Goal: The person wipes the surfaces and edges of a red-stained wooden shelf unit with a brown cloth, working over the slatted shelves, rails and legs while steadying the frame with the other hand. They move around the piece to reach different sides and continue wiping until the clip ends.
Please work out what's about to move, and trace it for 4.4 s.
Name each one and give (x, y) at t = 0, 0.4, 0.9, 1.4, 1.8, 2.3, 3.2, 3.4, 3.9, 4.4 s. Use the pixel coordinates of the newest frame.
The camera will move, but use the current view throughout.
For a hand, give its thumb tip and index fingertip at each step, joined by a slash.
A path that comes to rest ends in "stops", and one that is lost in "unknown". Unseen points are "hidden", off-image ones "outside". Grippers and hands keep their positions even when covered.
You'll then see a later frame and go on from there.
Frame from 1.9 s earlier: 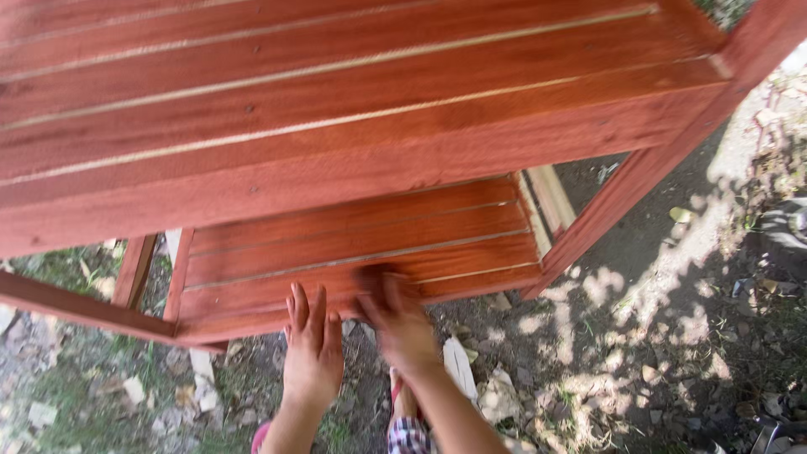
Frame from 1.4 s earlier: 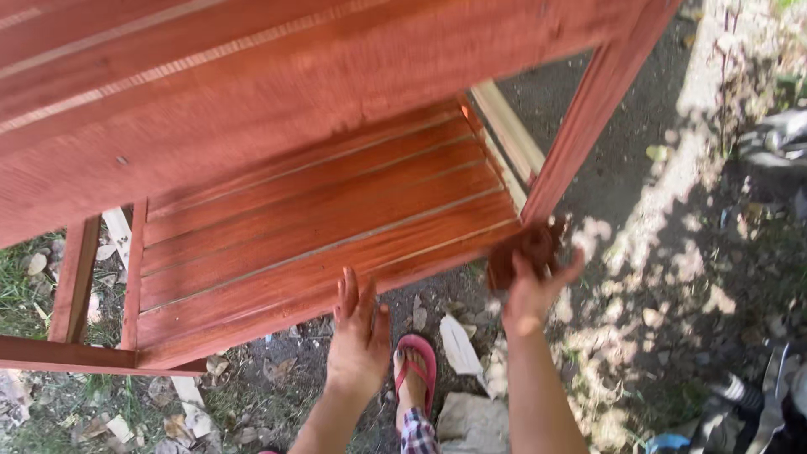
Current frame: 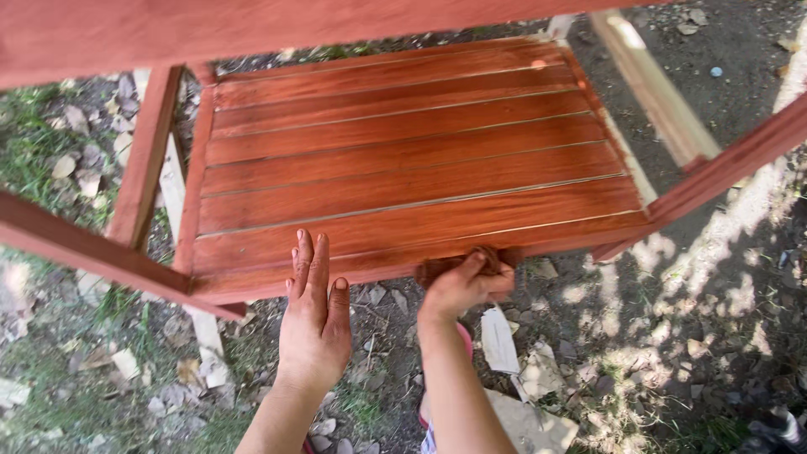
brown cloth: (464, 267) (247, 303) (66, 374) (238, 290) (224, 291) (182, 298) (204, 332) (64, 335) outside hidden
left hand: (341, 280)/(321, 237) (167, 371)/(150, 326) (27, 409)/(1, 371) (140, 377)/(112, 339) (113, 391)/(86, 357) (147, 388)/(117, 348) (95, 407)/(64, 375) (57, 413)/(27, 380) outside unknown
right hand: (482, 245)/(498, 259) (264, 259)/(292, 275) (63, 328)/(82, 308) (209, 326)/(184, 316) (226, 316)/(191, 313) (172, 327)/(150, 317) (145, 362)/(153, 355) (60, 368)/(16, 360) outside unknown

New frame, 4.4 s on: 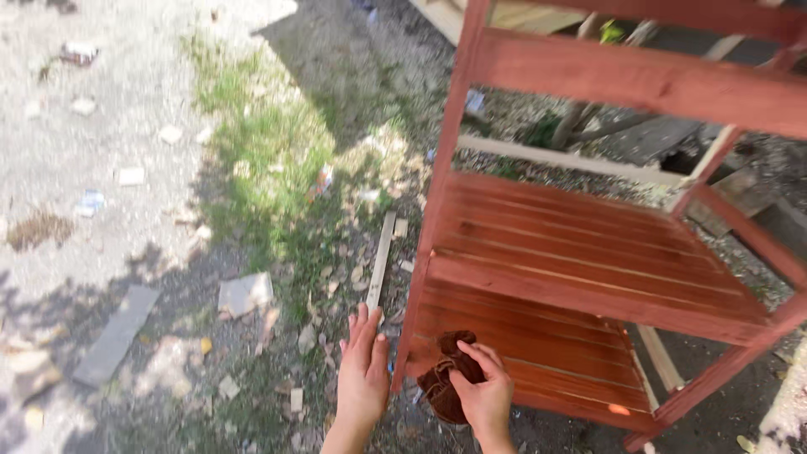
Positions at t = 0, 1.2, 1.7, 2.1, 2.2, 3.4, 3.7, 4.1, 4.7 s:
brown cloth: (450, 376) outside outside outside outside outside outside outside outside
left hand: (384, 328)/(379, 299) (708, 409)/(736, 398) outside outside outside outside outside outside outside
right hand: (449, 358)/(457, 328) outside outside outside outside outside outside outside outside

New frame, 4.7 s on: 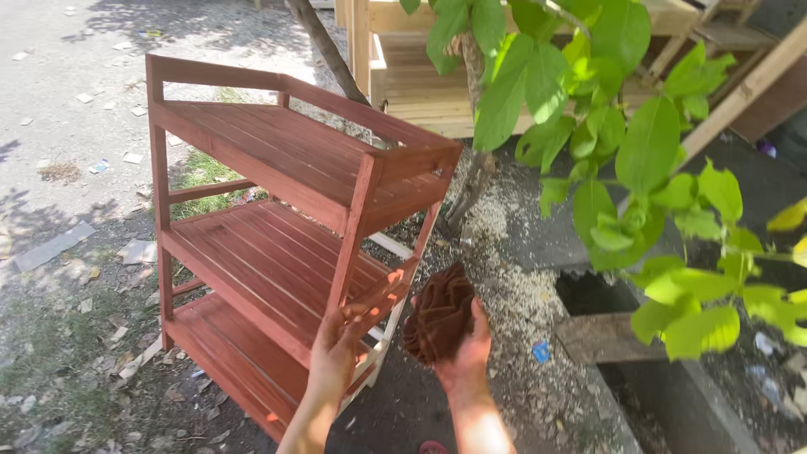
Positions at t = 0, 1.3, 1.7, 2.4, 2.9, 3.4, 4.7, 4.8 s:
brown cloth: (440, 314) (417, 321) (432, 272) (449, 183) (436, 216) (410, 268) (424, 200) (423, 203)
left hand: (360, 317)/(369, 308) (384, 328)/(382, 315) (398, 298)/(397, 287) (416, 215)/(424, 199) (406, 225)/(412, 204) (395, 246)/(396, 225) (397, 252)/(394, 236) (394, 255)/(391, 240)
right hand: (476, 301)/(450, 280) (433, 303)/(413, 299) (446, 266)/(443, 258) (449, 176)/(463, 161) (437, 204)/(446, 191) (406, 264)/(409, 250) (426, 190)/(431, 180) (426, 190)/(432, 180)

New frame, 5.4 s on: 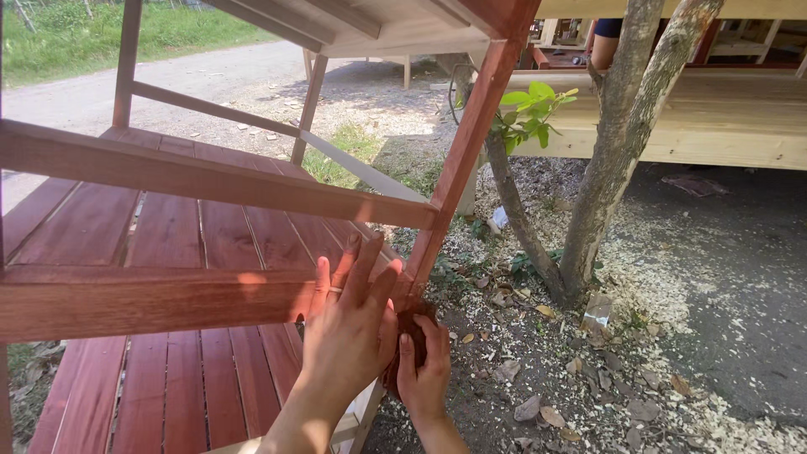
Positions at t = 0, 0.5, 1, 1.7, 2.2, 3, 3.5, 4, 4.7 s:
brown cloth: (410, 334) (431, 282) (445, 243) (451, 221) (387, 412) (390, 387) (386, 389) (446, 258) (369, 435)
left hand: (387, 308)/(395, 266) (364, 341)/(370, 306) (358, 361)/(360, 328) (376, 355)/(374, 317) (364, 381)/(362, 346) (350, 416)/(347, 387) (352, 417)/(347, 386) (356, 413)/(352, 383) (328, 419)/(320, 389)
right hand: (403, 326)/(414, 307) (434, 272)/(445, 252) (444, 236)/(454, 220) (454, 203)/(467, 188) (372, 401)/(381, 382) (380, 380)/(393, 366) (375, 386)/(388, 369) (450, 238)/(466, 223) (355, 422)/(374, 402)

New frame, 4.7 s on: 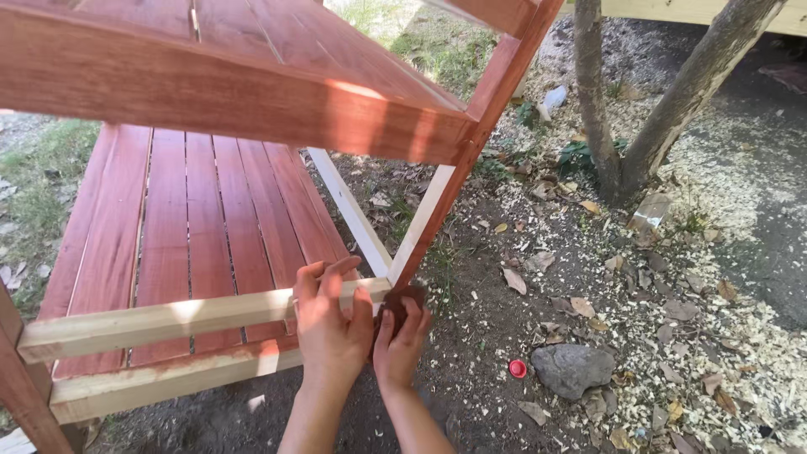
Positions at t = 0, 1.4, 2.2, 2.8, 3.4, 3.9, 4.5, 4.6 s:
brown cloth: (401, 310) (394, 310) (291, 300) (305, 289) (339, 254) (230, 292) (149, 306) (146, 306)
left hand: (360, 290)/(352, 259) (280, 330)/(274, 295) (278, 300)/(217, 273) (240, 264)/(236, 270) (97, 315)/(96, 290) (18, 327)/(8, 294) (33, 298)/(22, 293) (43, 298)/(35, 297)
right hand: (387, 297)/(407, 280) (385, 301)/(403, 286) (348, 255)/(276, 246) (375, 277)/(335, 266) (326, 282)/(338, 214) (190, 301)/(197, 250) (116, 344)/(109, 283) (120, 346)/(88, 283)

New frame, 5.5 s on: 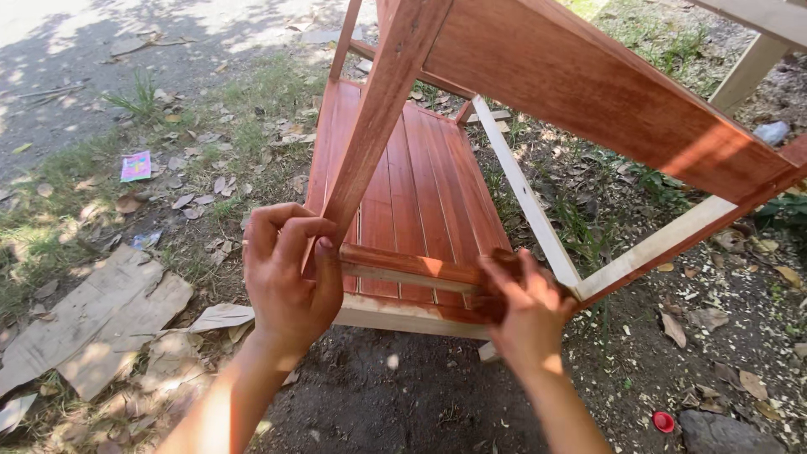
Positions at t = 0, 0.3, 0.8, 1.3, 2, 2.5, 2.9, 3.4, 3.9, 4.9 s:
brown cloth: (504, 285) (412, 266) (549, 291) (545, 301) (535, 305) (544, 316) (539, 295) (590, 344) (588, 302) (612, 343)
left hand: (323, 236)/(327, 230) (285, 255)/(293, 233) (323, 267)/(341, 256) (389, 279)/(416, 270) (532, 272)/(554, 260) (489, 276)/(508, 265) (483, 278)/(497, 268) (583, 386)/(554, 300) (558, 238)/(560, 225) (611, 289)/(581, 300)
right hand: (485, 327)/(482, 254) (363, 300)/(392, 227) (511, 310)/(540, 271) (510, 323)/(537, 270) (518, 324)/(542, 269) (527, 340)/(566, 289) (546, 316)/(549, 263) (608, 332)/(582, 306) (645, 300)/(625, 281) (786, 405)/(675, 293)

